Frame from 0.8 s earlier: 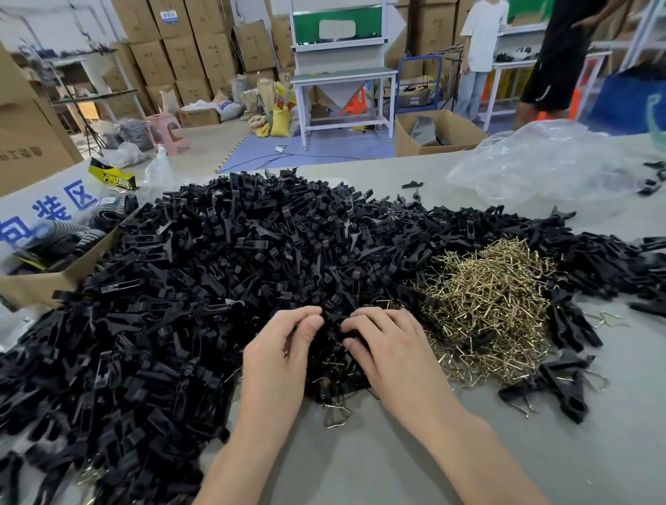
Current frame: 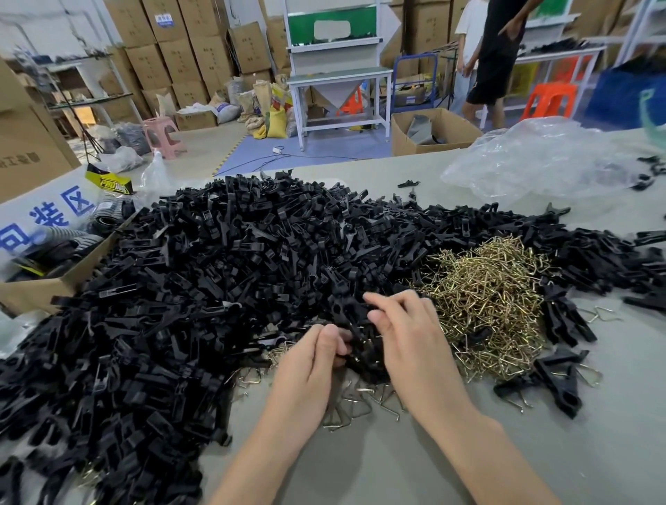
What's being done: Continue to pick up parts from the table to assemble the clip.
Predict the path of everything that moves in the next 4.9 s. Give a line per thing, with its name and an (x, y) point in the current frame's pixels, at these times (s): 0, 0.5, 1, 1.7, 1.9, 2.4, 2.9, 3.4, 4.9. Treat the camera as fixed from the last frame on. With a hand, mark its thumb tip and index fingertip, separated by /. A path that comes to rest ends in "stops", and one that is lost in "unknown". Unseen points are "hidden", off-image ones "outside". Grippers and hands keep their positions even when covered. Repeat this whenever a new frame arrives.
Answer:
black plastic clip half: hidden (296, 310) (315, 312) (327, 330) (329, 333) (332, 319) (338, 324) (352, 320) (350, 320)
black plastic clip half: hidden (398, 281) (356, 314) (356, 322) (353, 324) (349, 325) (348, 327) (360, 325) (362, 327)
left hand: (329, 327)/(344, 357) (293, 318)/(305, 286) (326, 325)/(324, 305) (324, 330)/(334, 319) (321, 326)/(331, 307) (324, 325)/(320, 300) (328, 327)/(335, 315) (301, 325)/(310, 314) (286, 319)/(291, 315)
right hand: (376, 310)/(369, 295) (405, 284)/(393, 269) (359, 315)/(342, 302) (357, 318)/(341, 307) (355, 319)/(339, 309) (350, 328)/(334, 315) (346, 332)/(334, 308) (358, 323)/(344, 301) (366, 321)/(346, 308)

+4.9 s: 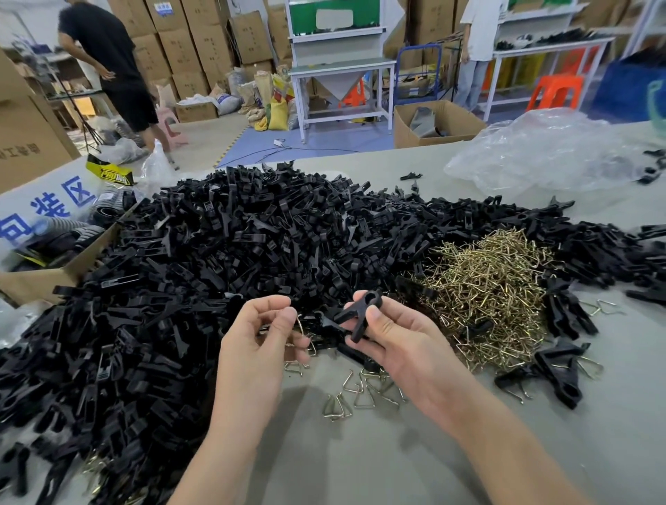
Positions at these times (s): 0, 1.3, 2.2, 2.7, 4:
black plastic clip half: (352, 310) (344, 320) (353, 313) (350, 316) (342, 329)
black plastic clip half: (363, 318) (358, 326) (369, 318) (360, 322) (350, 337)
brass wire spring: (300, 327) (342, 334) (357, 322) (352, 324) (346, 333)
left hand: (288, 309)/(293, 305) (349, 339)/(346, 320) (355, 332)/(357, 303) (349, 331)/(365, 299) (332, 320)/(358, 314)
right hand: (367, 311)/(347, 299) (359, 318)/(340, 289) (372, 309)/(354, 297) (362, 311)/(343, 302) (365, 317)/(342, 315)

